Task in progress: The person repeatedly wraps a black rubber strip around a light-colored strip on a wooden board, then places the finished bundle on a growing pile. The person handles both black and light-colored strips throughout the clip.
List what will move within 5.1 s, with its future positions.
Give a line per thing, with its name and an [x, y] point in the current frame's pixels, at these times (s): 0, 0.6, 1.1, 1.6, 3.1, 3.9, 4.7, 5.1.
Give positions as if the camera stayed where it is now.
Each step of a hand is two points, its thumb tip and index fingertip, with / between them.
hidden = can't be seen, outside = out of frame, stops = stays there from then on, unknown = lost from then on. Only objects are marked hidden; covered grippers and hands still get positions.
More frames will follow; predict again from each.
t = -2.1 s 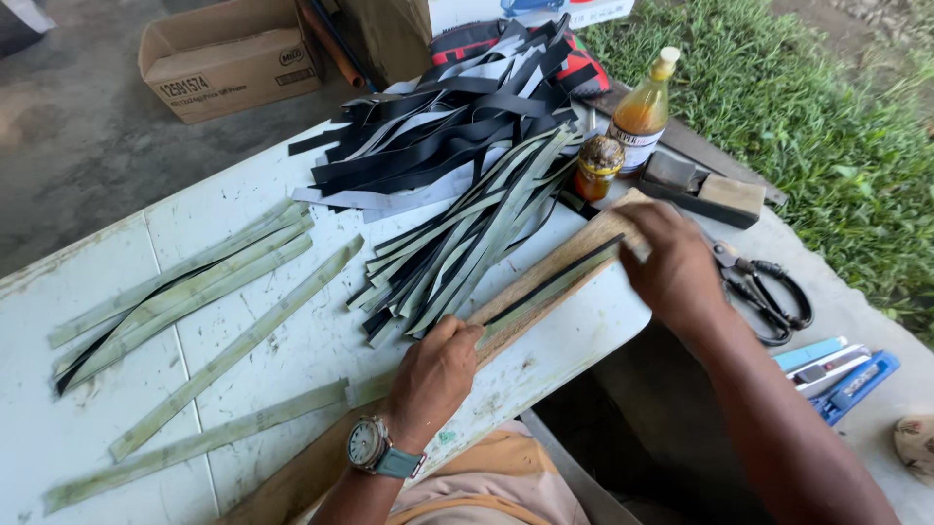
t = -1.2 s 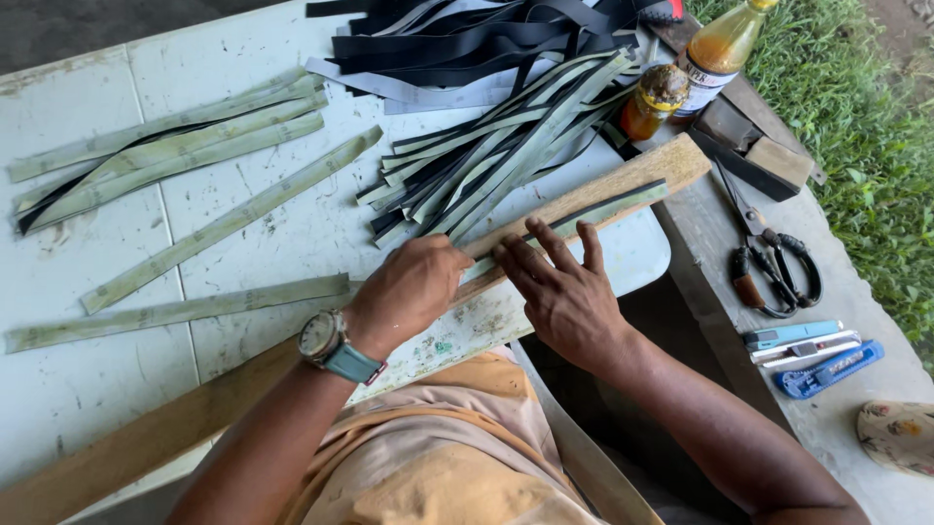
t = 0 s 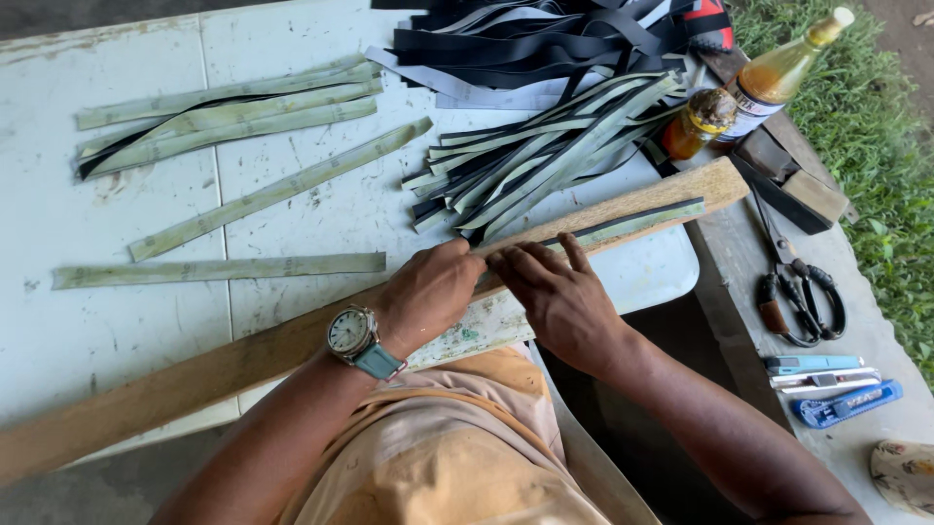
pale green strip with black backing: [552, 246] [549, 242] [535, 246] [541, 250] [546, 247] [522, 253] [513, 257] [490, 179]
left hand: [464, 275]/[471, 276] [443, 293]/[450, 290] [429, 307]/[438, 294] [417, 302]/[428, 290] [367, 330]/[365, 308] [374, 353]/[370, 308] [366, 367]/[360, 313] [356, 361]/[326, 308]
right hand: [532, 302]/[494, 255] [516, 312]/[480, 261] [504, 305]/[461, 265] [544, 295]/[510, 245] [452, 316]/[404, 284] [576, 287]/[534, 235] [670, 209]/[676, 195] [636, 42]/[637, 37]

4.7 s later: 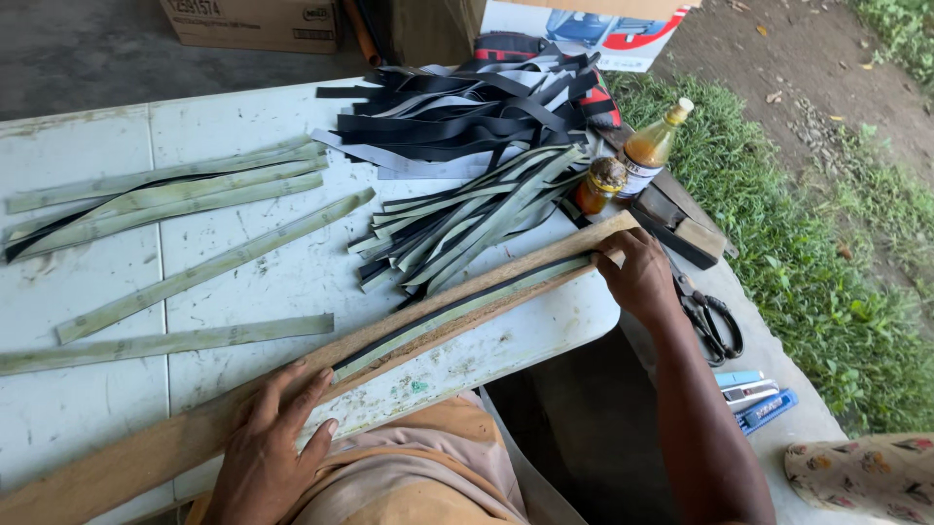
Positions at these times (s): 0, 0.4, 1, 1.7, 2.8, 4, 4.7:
pale green strip with black backing: [464, 308] [440, 240] hidden hidden hidden hidden hidden
pale green strip with black backing: [163, 344] [163, 344] [163, 344] [293, 352] [351, 354] [362, 349] [349, 360]
left hand: [329, 425]/[323, 372] [319, 419]/[289, 369] [294, 346]/[298, 322] [353, 344]/[349, 316] [472, 304]/[475, 286] [463, 310]/[461, 310] [452, 319]/[450, 320]
right hand: [596, 257]/[600, 244] [549, 125]/[549, 122] [535, 183]/[530, 152] [400, 317]/[389, 298] [511, 292]/[510, 265] [508, 327]/[494, 282] [502, 338]/[482, 296]

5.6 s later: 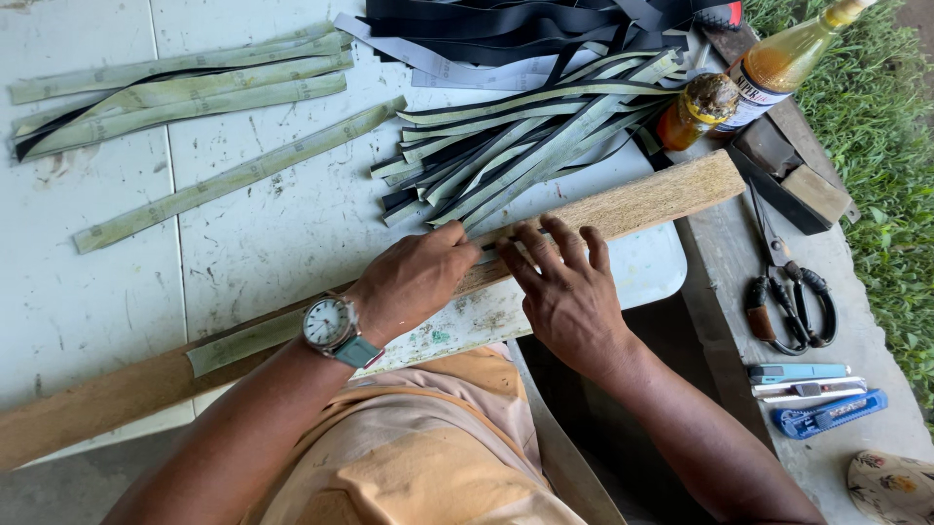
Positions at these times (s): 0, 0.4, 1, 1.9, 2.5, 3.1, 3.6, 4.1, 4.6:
pale green strip with black backing: [365, 299] [376, 296] [374, 292] [400, 285] [377, 302] [374, 300] [434, 300] [523, 260] [537, 249]
left hand: [456, 264]/[459, 268] [445, 272]/[451, 271] [425, 283]/[423, 287] [398, 295]/[404, 288] [376, 310]/[384, 299] [351, 320]/[366, 301] [378, 326]/[392, 306] [478, 284]/[490, 273] [477, 286]/[485, 274]
right hand: [531, 293]/[503, 240] [515, 301]/[491, 248] [493, 304]/[458, 257] [477, 311]/[449, 258] [455, 314]/[421, 272] [452, 305]/[396, 275] [562, 265]/[552, 252] [542, 312]/[517, 265] [542, 312]/[517, 252]

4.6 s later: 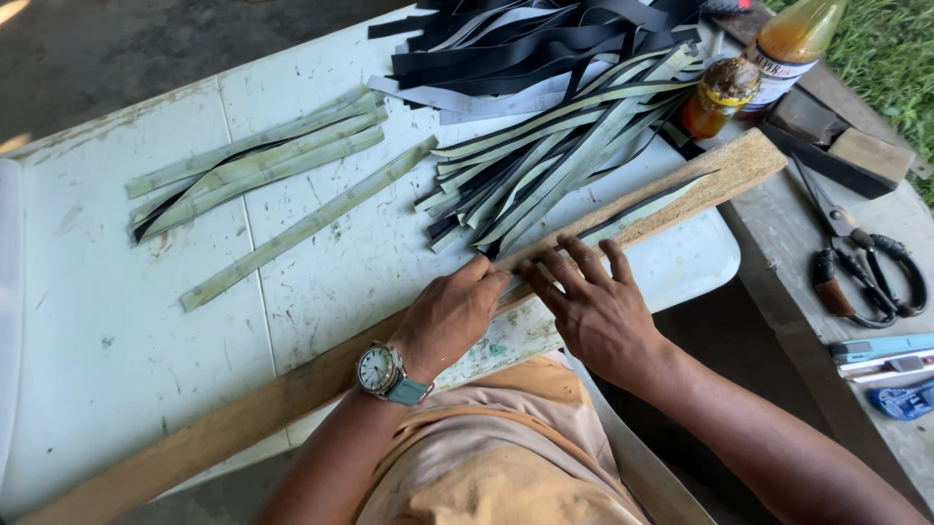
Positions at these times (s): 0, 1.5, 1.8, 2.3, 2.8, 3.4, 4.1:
pale green strip with black backing: [543, 255] [475, 290] [472, 292] [465, 297] [476, 289] [459, 297] [526, 276]
left hand: [491, 298]/[498, 286] [430, 325]/[445, 306] [429, 326]/[437, 311] [414, 335]/[428, 318] [399, 347]/[409, 324] [396, 371]/[394, 330] [399, 385]/[394, 342]
right hand: [560, 314]/[524, 261] [514, 329]/[473, 286] [508, 330]/[461, 289] [489, 330]/[448, 293] [473, 339]/[427, 302] [508, 318]/[457, 284] [693, 222]/[660, 170]

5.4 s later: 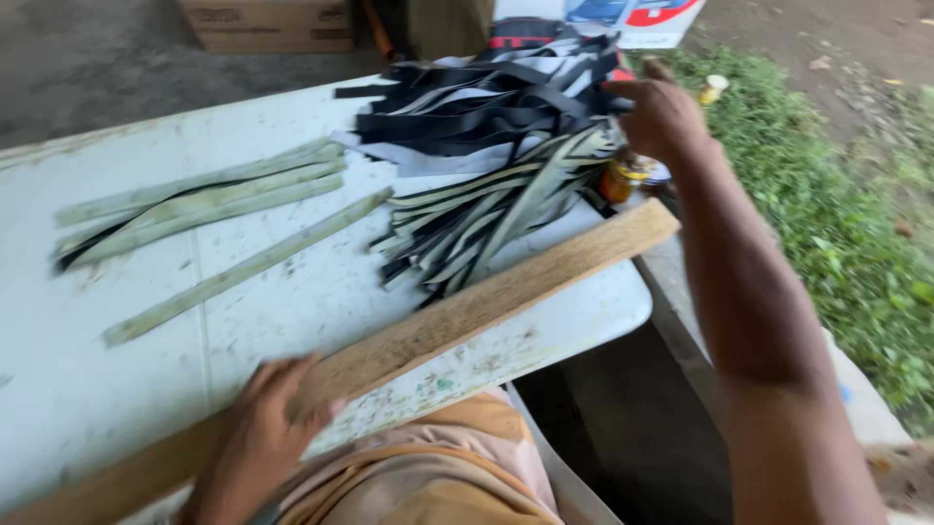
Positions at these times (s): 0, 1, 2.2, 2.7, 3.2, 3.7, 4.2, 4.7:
pale green strip with black backing: [251, 265] [260, 280] [424, 323] [407, 309] [404, 313] [398, 326] [385, 334] [380, 339]
left hand: [344, 400]/[316, 353] [331, 266]/[314, 244] [506, 303]/[508, 282] [503, 294]/[515, 270] [504, 297]/[506, 285] [490, 304]/[488, 305] [479, 311]/[485, 305] [467, 317]/[475, 308]
right hand: [623, 118]/[607, 83] [368, 225]/[369, 215] [539, 276]/[541, 246] [539, 308]/[536, 277] [529, 314]/[527, 289] [524, 322]/[520, 279] [524, 323]/[513, 282] [522, 330]/[503, 283]

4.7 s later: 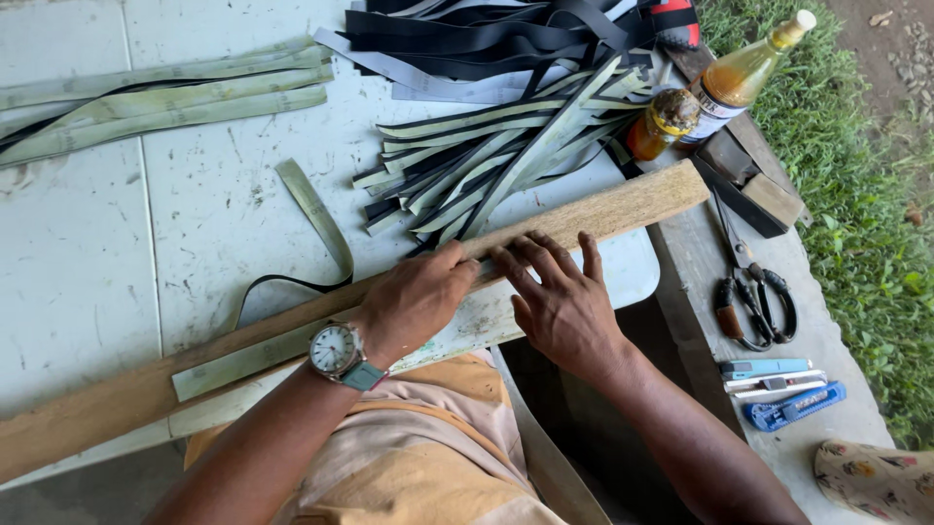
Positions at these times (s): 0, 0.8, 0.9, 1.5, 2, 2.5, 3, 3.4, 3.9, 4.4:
pale green strip with black backing: [353, 321] [380, 306] [380, 304] [384, 308] [378, 317] [378, 315] [371, 322] [370, 325] [434, 286] [428, 289]
left hand: [458, 281]/[468, 272] [438, 293]/[443, 290] [433, 294]/[444, 287] [408, 314]/[424, 298] [396, 317]/[414, 305] [434, 300]/[450, 288] [432, 305]/[453, 278] [421, 306]/[427, 290] [475, 274]/[482, 268] [494, 265]/[500, 254]
right hand: [518, 300]/[504, 246] [508, 308]/[477, 259] [507, 309]/[476, 260] [545, 300]/[508, 258] [531, 310]/[497, 258] [532, 312]/[493, 260] [565, 287]/[526, 248] [534, 266]/[533, 256] [531, 300]/[515, 253] [577, 276]/[567, 234]

